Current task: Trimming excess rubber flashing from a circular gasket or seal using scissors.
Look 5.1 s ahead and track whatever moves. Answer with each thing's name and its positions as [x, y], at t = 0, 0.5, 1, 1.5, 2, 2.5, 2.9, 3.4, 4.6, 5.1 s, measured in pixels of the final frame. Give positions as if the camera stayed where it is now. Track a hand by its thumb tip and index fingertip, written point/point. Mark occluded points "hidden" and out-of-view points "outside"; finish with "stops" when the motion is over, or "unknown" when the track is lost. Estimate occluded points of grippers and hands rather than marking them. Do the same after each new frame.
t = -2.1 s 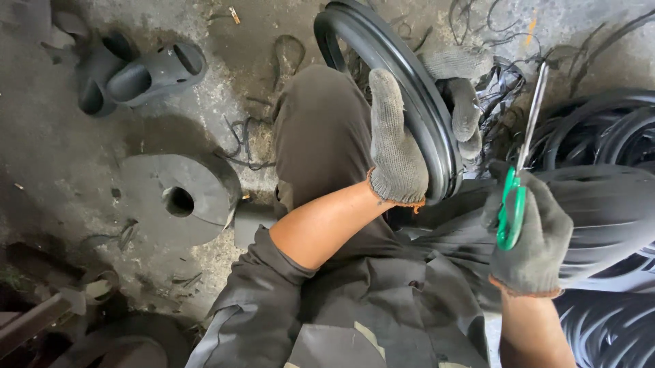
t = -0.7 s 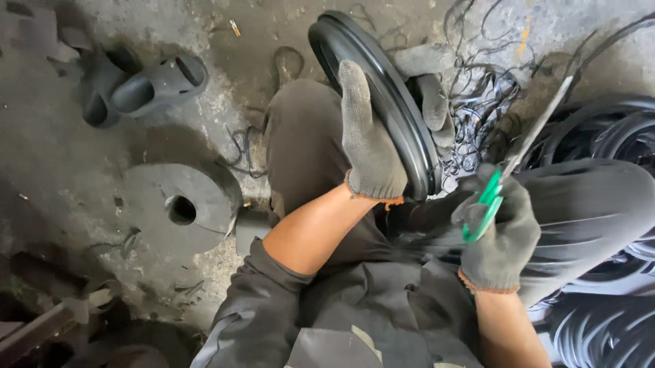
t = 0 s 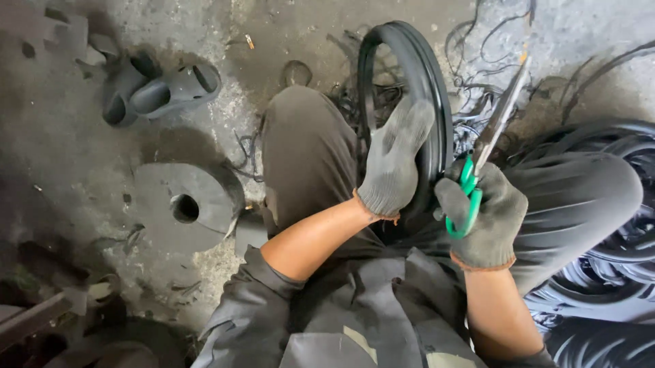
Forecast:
black rubber ring gasket: [425, 97] [415, 126] [399, 131] [397, 124] [390, 130] [387, 129] [390, 130] [394, 130] [403, 139] [392, 132]
green-handled scissors: [475, 168] [500, 180] [522, 181] [447, 238] [432, 247] [431, 245] [433, 244] [433, 243] [443, 238] [430, 247]
left hand: [404, 123]/[415, 97] [394, 120]/[412, 106] [381, 113]/[400, 101] [379, 105]/[403, 84] [370, 102]/[400, 84] [368, 106]/[394, 87] [371, 109]/[398, 89] [374, 116]/[398, 95] [383, 127]/[406, 118] [370, 115]/[401, 107]
right hand: [443, 185]/[451, 177] [451, 183]/[459, 188] [503, 192]/[519, 196] [447, 259]/[456, 239] [431, 271]/[439, 251] [426, 270]/[441, 251] [425, 269]/[435, 249] [428, 270]/[439, 250] [443, 262]/[450, 243] [426, 271]/[435, 251]

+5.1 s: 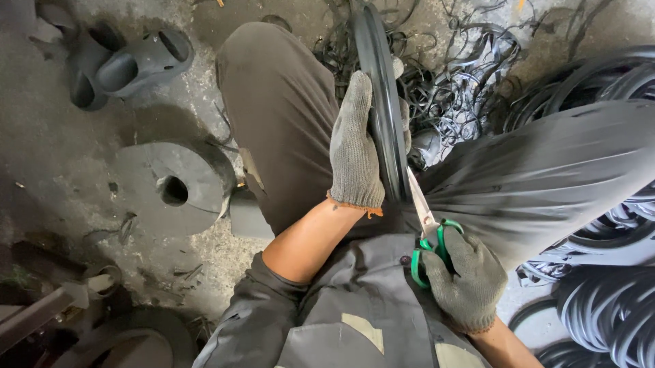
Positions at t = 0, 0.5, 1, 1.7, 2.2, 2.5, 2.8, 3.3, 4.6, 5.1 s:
black rubber ring gasket: [385, 100] [388, 103] [391, 103] [392, 106] [387, 105] [386, 105] [390, 105] [387, 104] [420, 108] [403, 108]
green-handled scissors: [430, 226] [430, 223] [430, 213] [444, 209] [428, 226] [428, 225] [430, 221] [426, 221] [455, 189] [446, 214]
left hand: [357, 81]/[395, 69] [363, 85]/[396, 72] [368, 93]/[395, 78] [367, 89]/[394, 84] [362, 78]/[397, 70] [361, 77]/[397, 70] [366, 83]/[395, 72] [364, 90]/[385, 75] [401, 127]/[416, 118] [378, 98]/[396, 94]
right hand: [425, 252]/[435, 230] [424, 249]/[438, 229] [427, 239]/[440, 217] [447, 234]/[453, 212] [427, 251]/[435, 227] [424, 249]/[435, 227] [424, 245]/[436, 226] [422, 245]/[436, 225] [454, 213]/[461, 195] [447, 241]/[456, 219]

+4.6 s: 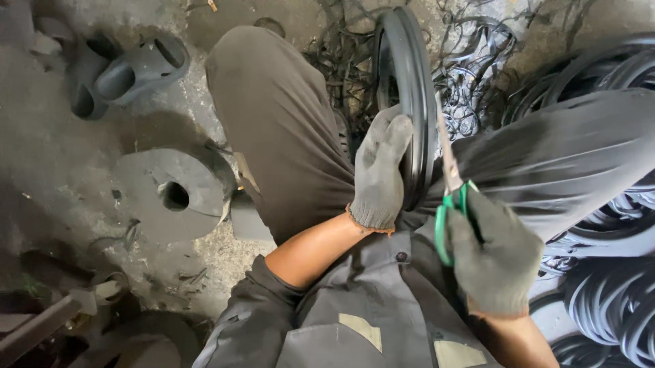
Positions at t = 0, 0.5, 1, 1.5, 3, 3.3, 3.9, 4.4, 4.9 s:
black rubber ring gasket: [416, 104] [398, 105] [388, 104] [390, 104] [401, 98] [409, 105] [397, 104] stops
green-handled scissors: [453, 185] [445, 210] [430, 221] [428, 218] [436, 200] [489, 163] [432, 217] [428, 217] [427, 212]
left hand: [397, 124]/[412, 114] [372, 95]/[391, 91] [363, 83]/[396, 77] [367, 87]/[399, 84] [384, 114]/[401, 105] [390, 112]/[408, 104] [377, 92]/[392, 86] [370, 87]/[396, 78] [374, 91]/[398, 83]
right hand: [453, 210]/[460, 191] [447, 237]/[455, 215] [429, 246]/[438, 227] [422, 243]/[438, 223] [432, 227]/[447, 209] [464, 191]/[472, 180] [432, 243]/[440, 222] [426, 241]/[436, 222] [424, 238]/[439, 219]

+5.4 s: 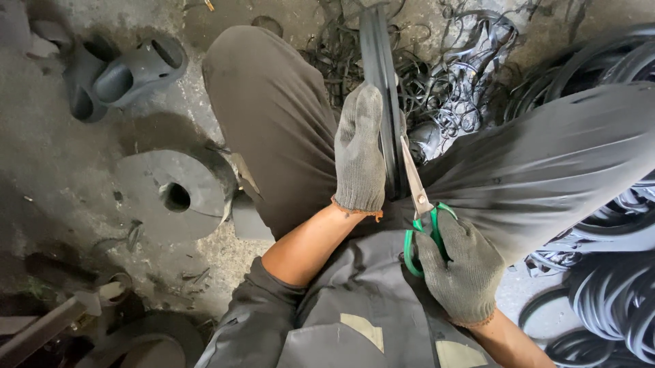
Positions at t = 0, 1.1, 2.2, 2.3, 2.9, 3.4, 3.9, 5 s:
black rubber ring gasket: [389, 100] [398, 106] [390, 108] [389, 108] [412, 109] [397, 107] [389, 111] [394, 107]
green-handled scissors: [423, 206] [448, 194] [425, 214] [424, 214] [438, 195] [438, 212] [426, 219] [441, 209]
left hand: [371, 95]/[388, 84] [376, 101]/[386, 92] [368, 91]/[395, 88] [369, 93]/[395, 88] [390, 114]/[405, 109] [376, 98]/[393, 93] [367, 88]/[395, 90] [374, 101]/[390, 96]
right hand: [420, 234]/[437, 211] [453, 220]/[457, 199] [410, 257]/[418, 239] [411, 255]/[420, 237] [433, 221]/[447, 204] [437, 239]/[448, 222] [422, 243]/[434, 226] [437, 233]/[452, 211]

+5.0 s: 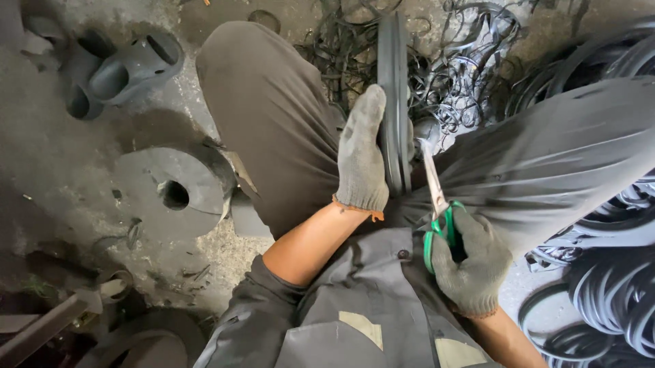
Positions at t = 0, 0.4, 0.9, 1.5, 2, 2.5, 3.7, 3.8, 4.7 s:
black rubber ring gasket: [394, 104] [391, 108] [391, 109] [402, 106] [404, 110] [394, 112] [398, 105] [397, 105] [413, 105]
green-handled scissors: [440, 208] [429, 217] [425, 216] [430, 212] [453, 194] [429, 221] [428, 217] [428, 217] [442, 203]
left hand: [374, 98]/[390, 92] [370, 95]/[389, 94] [371, 96]/[393, 93] [380, 109]/[395, 104] [378, 111]/[394, 105] [375, 93]/[397, 93] [378, 115]/[386, 103] [379, 114]/[386, 102] [399, 125]/[412, 116]
right hand: [436, 232]/[451, 210] [421, 244]/[437, 225] [411, 252]/[421, 240] [426, 239]/[440, 219] [454, 222]/[464, 201] [415, 252]/[429, 234] [423, 243]/[438, 224] [422, 244]/[437, 226] [435, 230]/[447, 213]

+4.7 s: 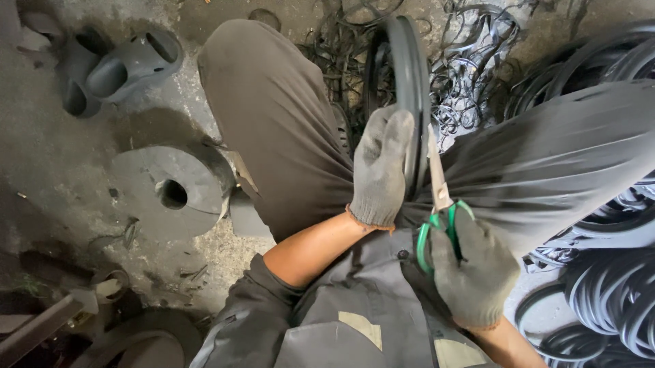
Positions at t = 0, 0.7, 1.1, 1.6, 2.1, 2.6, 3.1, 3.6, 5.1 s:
black rubber ring gasket: [413, 102] [399, 105] [395, 106] [396, 101] [397, 102] [406, 104] [407, 115] [395, 105] [409, 114]
green-handled scissors: [442, 201] [434, 219] [428, 219] [428, 216] [428, 216] [433, 210] [457, 197] [429, 218] [453, 194]
left hand: [399, 122]/[412, 113] [373, 99]/[385, 86] [374, 92]/[391, 91] [376, 102]/[386, 91] [377, 104]/[387, 92] [390, 116]/[399, 103] [385, 108]/[401, 101] [375, 89]/[402, 85] [386, 113]/[397, 102]
right hand: [434, 228]/[447, 211] [432, 244]/[442, 230] [409, 256]/[420, 248] [417, 245]/[434, 228] [418, 243]/[436, 225] [428, 236]/[440, 218] [456, 224]/[469, 201] [422, 245]/[431, 228] [457, 219]/[462, 201]

